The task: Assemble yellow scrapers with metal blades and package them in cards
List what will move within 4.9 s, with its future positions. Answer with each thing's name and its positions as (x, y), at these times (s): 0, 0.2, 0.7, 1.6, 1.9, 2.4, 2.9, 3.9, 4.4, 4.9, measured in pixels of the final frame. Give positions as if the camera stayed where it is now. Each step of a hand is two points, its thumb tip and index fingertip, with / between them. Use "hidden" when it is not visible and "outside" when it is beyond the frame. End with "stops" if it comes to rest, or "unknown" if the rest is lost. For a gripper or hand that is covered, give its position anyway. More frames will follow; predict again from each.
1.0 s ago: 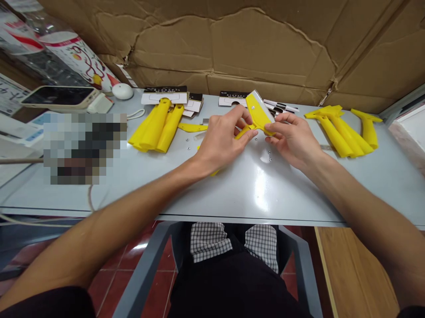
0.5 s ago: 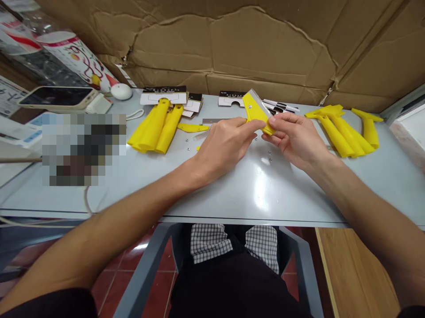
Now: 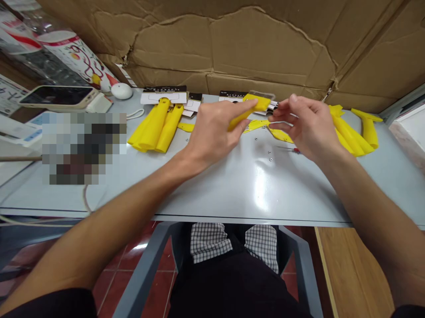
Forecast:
yellow scraper with metal blade: (240, 115) (231, 129) (236, 134) (232, 130) (241, 142) (251, 152) (251, 156) (249, 154) (247, 156) (247, 157)
purple-handled screwdriver: (295, 150) (295, 150) (295, 150) (295, 150) (295, 150) hidden hidden (312, 132) (291, 124) (287, 125)
small metal screw: hidden hidden hidden hidden (280, 120) (261, 122) (264, 125) (255, 122) (255, 126) (255, 126)
left hand: (248, 121)/(257, 104) (251, 109)/(247, 93) (252, 116)/(249, 106) (245, 112)/(240, 104) (251, 126)/(247, 118) (265, 136)/(260, 125) (265, 140)/(263, 131) (258, 135)/(256, 127) (259, 138)/(257, 130) (259, 139)/(257, 130)
right hand: (277, 101)/(282, 112) (273, 127)/(267, 127) unknown

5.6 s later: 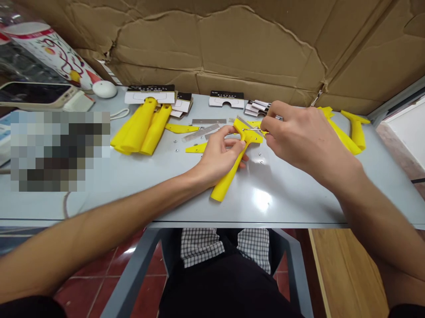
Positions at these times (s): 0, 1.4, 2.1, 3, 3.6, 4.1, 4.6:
purple-handled screwdriver: (268, 131) (278, 137) (279, 132) stops
left hand: (249, 144)/(247, 133) (250, 147)/(254, 138) stops
right hand: (262, 131)/(256, 135) (271, 132)/(269, 146) (273, 122)/(278, 125) (278, 128)/(274, 133) (274, 129)/(274, 132) stops

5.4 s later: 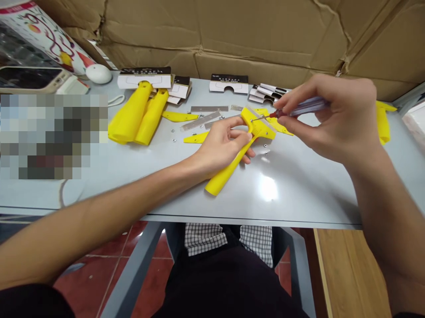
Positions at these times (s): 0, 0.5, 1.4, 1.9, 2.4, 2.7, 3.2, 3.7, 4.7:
purple-handled screwdriver: (290, 111) (294, 107) (290, 108) (289, 111) (289, 114) (287, 121) (287, 118) (284, 115) (284, 110)
small metal screw: (252, 121) (251, 119) (250, 121) (251, 122) (252, 123) (251, 122) (250, 121) (250, 121) (246, 114)
left hand: (255, 136)/(260, 128) (261, 131)/(252, 124) (258, 132)/(250, 126) (256, 132)/(251, 128) (257, 132)/(252, 129) (256, 132)/(251, 128) (256, 132)/(251, 128) (254, 132)/(250, 128) (251, 127)/(246, 122)
right hand: (279, 118)/(285, 116) (279, 113)/(289, 89) (287, 118)/(293, 106) (293, 115)/(287, 111) (288, 120)/(280, 113) (278, 122)/(294, 123) (285, 114)/(290, 123) (287, 119)/(283, 120) (285, 115)/(291, 115)

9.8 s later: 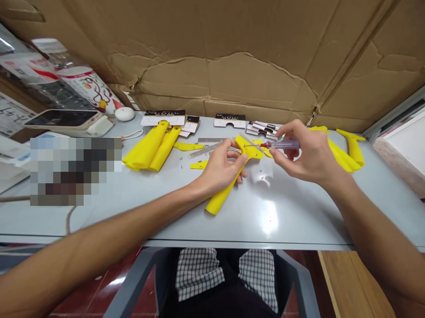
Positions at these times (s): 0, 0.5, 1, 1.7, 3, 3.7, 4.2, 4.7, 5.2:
yellow scraper with metal blade: (233, 175) (233, 175) (232, 175) (233, 175) (231, 164) (245, 164) (248, 159) (250, 161) (259, 152)
purple-handled screwdriver: (273, 145) (273, 147) (273, 146) (277, 152) (293, 169) (295, 173) stops
left hand: (248, 155)/(243, 152) (250, 156)/(243, 152) (249, 156)/(244, 151) (251, 157)/(246, 153) (238, 143)/(237, 140) (251, 141)/(239, 136) (253, 150)/(238, 142) (256, 152)/(249, 156) (228, 109)/(229, 108)
right hand: (270, 148)/(276, 145) (269, 148)/(278, 147) (267, 146)/(279, 149) (275, 156)/(263, 154) (282, 165)/(284, 167) (234, 182)/(248, 162) (243, 165)/(243, 159) (241, 168)/(245, 165) (251, 160)/(259, 150)

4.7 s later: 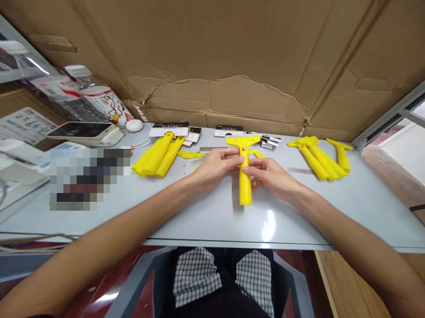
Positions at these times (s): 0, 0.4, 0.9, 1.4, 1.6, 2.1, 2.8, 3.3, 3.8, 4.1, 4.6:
yellow scraper with metal blade: (244, 168) (253, 159) (257, 157) (261, 152) (264, 146) (267, 141) (282, 131) (273, 136) (274, 139) (270, 144) (259, 153)
black and white packaging card: (228, 130) (228, 130) (238, 129) (247, 128) (250, 128) (236, 139) (248, 159) (246, 160) (249, 151) (250, 155) (252, 171)
left hand: (250, 160)/(244, 163) (227, 121)/(227, 121) (257, 129)/(247, 132) unknown
right hand: (236, 174)/(240, 171) (246, 167)/(253, 158) (249, 163)/(258, 154) (255, 156)/(263, 148) (260, 149)/(266, 144) (262, 144)/(269, 141) (275, 131)/(287, 132) (261, 145)/(272, 139) (263, 140)/(276, 141) (262, 142)/(272, 144) (250, 158)/(259, 149)

